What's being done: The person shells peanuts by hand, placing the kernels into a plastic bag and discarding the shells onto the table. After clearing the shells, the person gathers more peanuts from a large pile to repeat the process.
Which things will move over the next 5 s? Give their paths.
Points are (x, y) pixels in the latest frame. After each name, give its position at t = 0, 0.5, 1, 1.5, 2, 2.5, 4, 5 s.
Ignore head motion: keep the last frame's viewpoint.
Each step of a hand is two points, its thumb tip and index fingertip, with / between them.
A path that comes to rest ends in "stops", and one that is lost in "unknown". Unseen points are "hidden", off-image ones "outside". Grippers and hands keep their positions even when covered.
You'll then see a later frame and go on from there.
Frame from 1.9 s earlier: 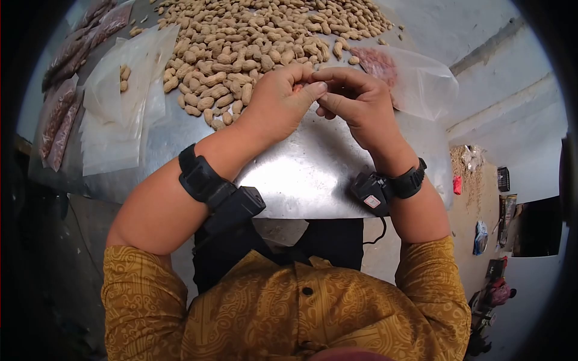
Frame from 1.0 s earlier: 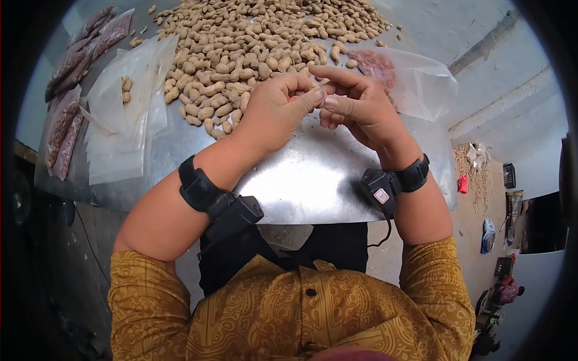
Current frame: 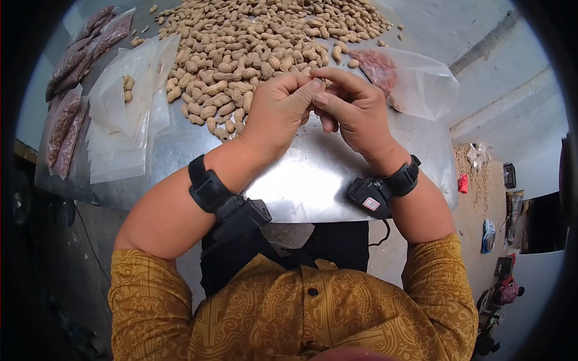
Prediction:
left hand: (319, 82)/(325, 92) (311, 74)/(318, 85) (320, 82)/(324, 72) (324, 85)/(323, 86) (319, 80)/(319, 78) (305, 72)/(321, 67) (318, 89)/(312, 99) (316, 86)/(314, 90)
right hand: (318, 98)/(311, 77) (315, 89)/(310, 76) (323, 86)/(321, 78) (323, 93)/(321, 96) (325, 84)/(325, 91) (326, 82)/(319, 82) (324, 88)/(313, 82) (332, 76)/(318, 71)

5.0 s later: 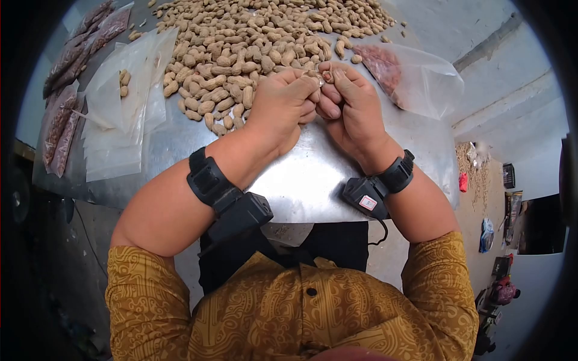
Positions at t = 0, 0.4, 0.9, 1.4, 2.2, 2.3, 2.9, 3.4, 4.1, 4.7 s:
peanut pod: (323, 77) (312, 84) (450, 68) hidden hidden hidden hidden hidden hidden hidden
handful of red peanut kernels: hidden hidden hidden hidden (296, 107) (298, 109) (336, 117) (335, 125) (337, 130) hidden
left hand: (320, 81)/(318, 85) (305, 79)/(310, 85) (315, 82)/(328, 84) (307, 72)/(325, 80) (263, 41)/(316, 48) (262, 42)/(314, 41) (328, 112)/(336, 106) (328, 111)/(340, 105) (326, 125)/(337, 115) (324, 90)/(322, 80)
right hand: (336, 71)/(322, 65) (323, 86)/(313, 77) (465, 74)/(452, 56) (493, 147)/(496, 147) (342, 86)/(301, 75) (347, 88)/(304, 75) (381, 109)/(338, 84) (382, 112)/(336, 91) (379, 112)/(338, 94) (467, 111)/(465, 96)

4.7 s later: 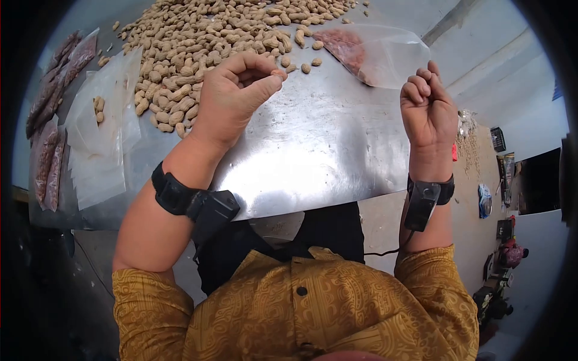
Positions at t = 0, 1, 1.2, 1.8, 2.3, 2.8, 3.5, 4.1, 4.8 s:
red peanut kernel: (279, 75) (282, 72) (287, 74) (283, 83) (284, 86) (289, 78) hidden hidden hidden
left hand: (278, 81)/(276, 71) (279, 79)/(280, 71) (281, 82)/(283, 76) (280, 88)/(283, 87) (282, 88)/(286, 88) (283, 82)/(286, 81) (272, 72)/(281, 76) (278, 87)/(291, 78) (283, 110)/(284, 98)
right hand: (435, 76)/(430, 61) (290, 77)/(285, 65) (294, 78)/(288, 69) (292, 90)/(285, 82) (293, 85)/(285, 82) (300, 75)/(287, 71) (494, 121)/(493, 113) (354, 79)/(341, 63) (268, 20)/(260, 11)

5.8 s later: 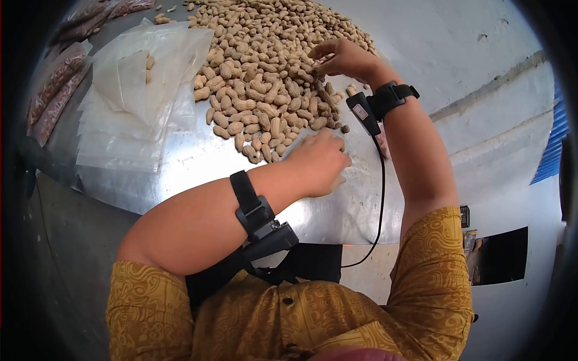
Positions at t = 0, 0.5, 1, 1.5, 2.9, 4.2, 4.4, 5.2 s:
handful of unshelled peanuts: (307, 72) (292, 75) (328, 108) (365, 148) (363, 120) stops
peanut pod: hidden hidden hidden hidden (384, 150) (361, 150) stops
left hand: (337, 181)/(342, 165) (332, 182)/(340, 166) (331, 176)/(336, 156) (337, 140)/(344, 125) (386, 162)/(385, 143) (356, 154)/(354, 153) (361, 149)/(356, 154) (361, 156)/(370, 146)
right hand: (320, 72)/(311, 55) (286, 68)/(289, 58) (318, 90)/(319, 88) (359, 135)/(346, 122) (390, 155)/(386, 141) (360, 161)/(353, 143) (361, 159)/(357, 140) (366, 140)/(359, 138)

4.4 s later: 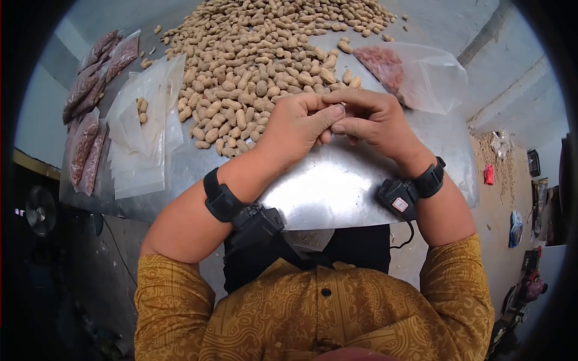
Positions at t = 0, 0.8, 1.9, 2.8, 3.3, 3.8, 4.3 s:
left hand: (338, 110)/(339, 116) (338, 118)/(344, 102) (326, 97)/(330, 87) (334, 100)/(333, 99) (332, 98)/(333, 95) (336, 106)/(342, 89) (305, 76)/(316, 79)
right hand: (336, 122)/(327, 100) (345, 96)/(331, 97) (352, 100)/(341, 98) (336, 105)/(329, 113) (345, 97)/(334, 102) (355, 92)/(347, 102) (346, 94)/(339, 91)

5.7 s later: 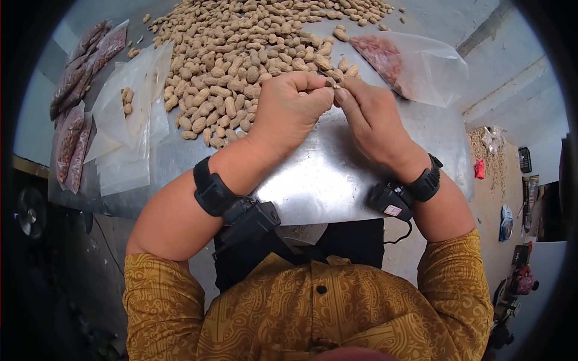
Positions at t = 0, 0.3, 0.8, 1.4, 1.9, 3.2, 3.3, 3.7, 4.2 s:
peanut pod: (333, 85) (338, 81) (343, 92) (335, 91) (270, 78) hidden hidden hidden hidden
peanut pod: hidden hidden hidden hidden (318, 108) (334, 92) (330, 94) (336, 89) (337, 95)
left hand: (330, 90)/(331, 91) (332, 91)/(340, 86) (329, 95)/(347, 79) (334, 101)/(341, 72) (261, 45)/(278, 50) (336, 97)/(330, 93) (337, 99)/(334, 91) (337, 102)/(344, 78) (328, 99)/(338, 79)
right hand: (338, 93)/(344, 99) (348, 79)/(342, 98) (347, 79)/(342, 94) (338, 78)/(332, 88) (316, 120)/(313, 104) (338, 86)/(316, 78) (342, 82)/(318, 77) (358, 72)/(344, 82) (344, 75)/(335, 86)

